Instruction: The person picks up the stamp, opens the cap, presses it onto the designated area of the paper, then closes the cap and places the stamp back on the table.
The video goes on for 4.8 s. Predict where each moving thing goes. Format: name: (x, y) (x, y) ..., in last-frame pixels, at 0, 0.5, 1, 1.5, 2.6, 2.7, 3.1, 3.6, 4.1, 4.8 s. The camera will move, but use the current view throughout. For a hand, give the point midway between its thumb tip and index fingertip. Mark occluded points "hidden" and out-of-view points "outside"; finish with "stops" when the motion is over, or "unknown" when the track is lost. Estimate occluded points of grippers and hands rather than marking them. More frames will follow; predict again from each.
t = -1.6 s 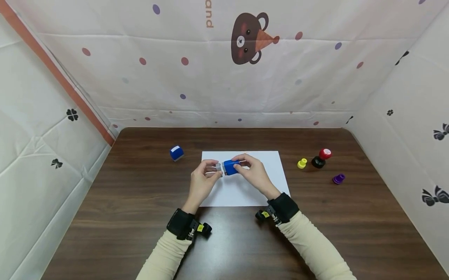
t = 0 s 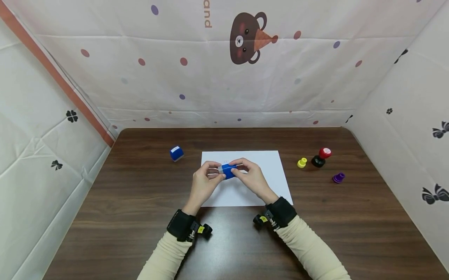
blue rectangular stamp: (228, 171) (227, 175) (226, 176) (215, 171) (175, 163) stops
left hand: (224, 171) (227, 173) (227, 173) (214, 171) (171, 164) (170, 164) (169, 164) (166, 161) (170, 157) (181, 161)
right hand: (231, 168) (228, 174) (226, 174) (233, 170) (254, 173) (255, 173) (256, 174) (267, 172) (287, 162) (301, 160)

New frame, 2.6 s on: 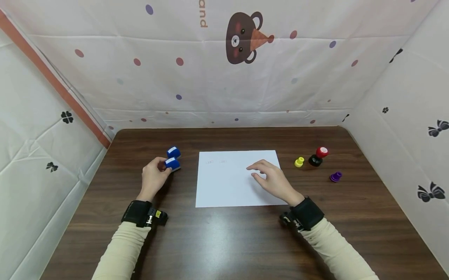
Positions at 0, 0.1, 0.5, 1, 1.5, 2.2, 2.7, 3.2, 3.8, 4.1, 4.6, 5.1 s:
small yellow stamp: (299, 162) (299, 162) (299, 162) (299, 162) (299, 161) (299, 161) (297, 163) (295, 162) (271, 156) (258, 157) (242, 162) (233, 166)
left hand: (168, 165) (167, 165) (166, 165) (163, 161) (166, 158) (178, 161) (185, 162) (189, 162) (204, 164) (213, 164) (226, 164) (230, 166)
right hand: (251, 173) (252, 173) (254, 174) (264, 172) (284, 161) (298, 159) (301, 161) (300, 160) (274, 156) (261, 158) (244, 163) (234, 167)

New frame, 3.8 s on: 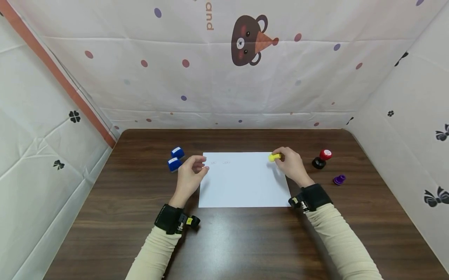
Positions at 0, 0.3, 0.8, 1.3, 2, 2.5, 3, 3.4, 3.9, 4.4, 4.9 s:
small yellow stamp: (275, 157) (262, 158) (245, 163) (237, 167) (240, 164) (242, 160) (240, 158) (238, 160) stops
yellow stamp cap: hidden hidden hidden (232, 167) (225, 166) (222, 166) stops
left hand: (207, 164) (216, 165) (230, 165) (233, 167) (227, 167) (224, 167) stops
right hand: (278, 158) (265, 159) (248, 164) (237, 169) (241, 166) (243, 161) (240, 158) stops

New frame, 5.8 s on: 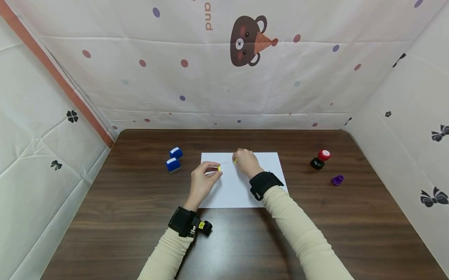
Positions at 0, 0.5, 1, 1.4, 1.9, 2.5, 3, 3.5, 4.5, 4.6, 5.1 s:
small yellow stamp: (235, 160) (235, 161) (236, 161) (242, 155) (246, 157) (236, 168) (234, 170) (235, 171) (226, 174) (224, 174) (203, 172)
yellow stamp cap: (220, 169) (219, 169) (216, 169) (216, 167) (221, 169) (228, 169) (229, 170) (229, 171) hidden hidden hidden
left hand: (222, 170) (221, 170) (218, 170) (219, 168) (224, 169) (231, 170) (231, 171) (231, 172) (227, 173) (226, 174) (205, 174)
right hand: (237, 160) (238, 160) (238, 160) (242, 155) (247, 157) (236, 170) (234, 170) (235, 171) (229, 171) (229, 172) (249, 169)

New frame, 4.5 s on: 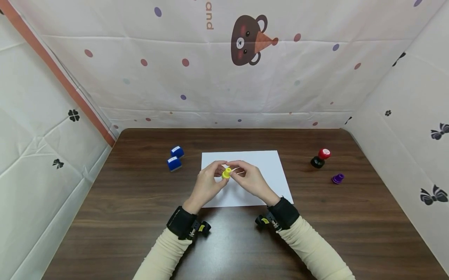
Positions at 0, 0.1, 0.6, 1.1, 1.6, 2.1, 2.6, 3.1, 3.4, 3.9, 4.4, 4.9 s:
small yellow stamp: (227, 173) (225, 172) (204, 170) (189, 170) stops
small purple stamp: (338, 179) (338, 179) (338, 179) (338, 179) (338, 179) (338, 179) (338, 179) (338, 179) (337, 179) (334, 177) (317, 169) (285, 164)
left hand: (228, 172) (227, 173) (205, 173) (190, 171) (189, 172) (188, 170) (190, 169) (195, 169) (198, 170) (203, 171) (208, 171) (218, 170)
right hand: (230, 170) (230, 170) (250, 168) (271, 167) (284, 168) (306, 168) (332, 172) (340, 176) (343, 177) (340, 177) (321, 169) (290, 165)

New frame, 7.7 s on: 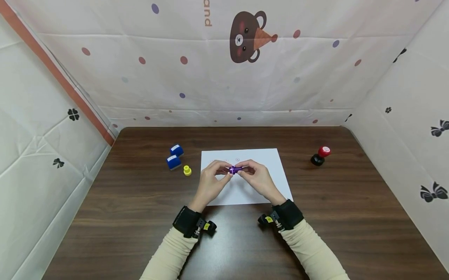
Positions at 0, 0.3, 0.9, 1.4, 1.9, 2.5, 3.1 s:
small purple stamp: (236, 170) (250, 165) (256, 159) (253, 155) (251, 155) (248, 156) (247, 157)
purple stamp cap: (230, 170) (217, 167) stops
left hand: (233, 171) (220, 167) stops
right hand: (239, 171) (251, 166) (257, 160) (255, 154) (252, 154) (249, 156) (248, 156)

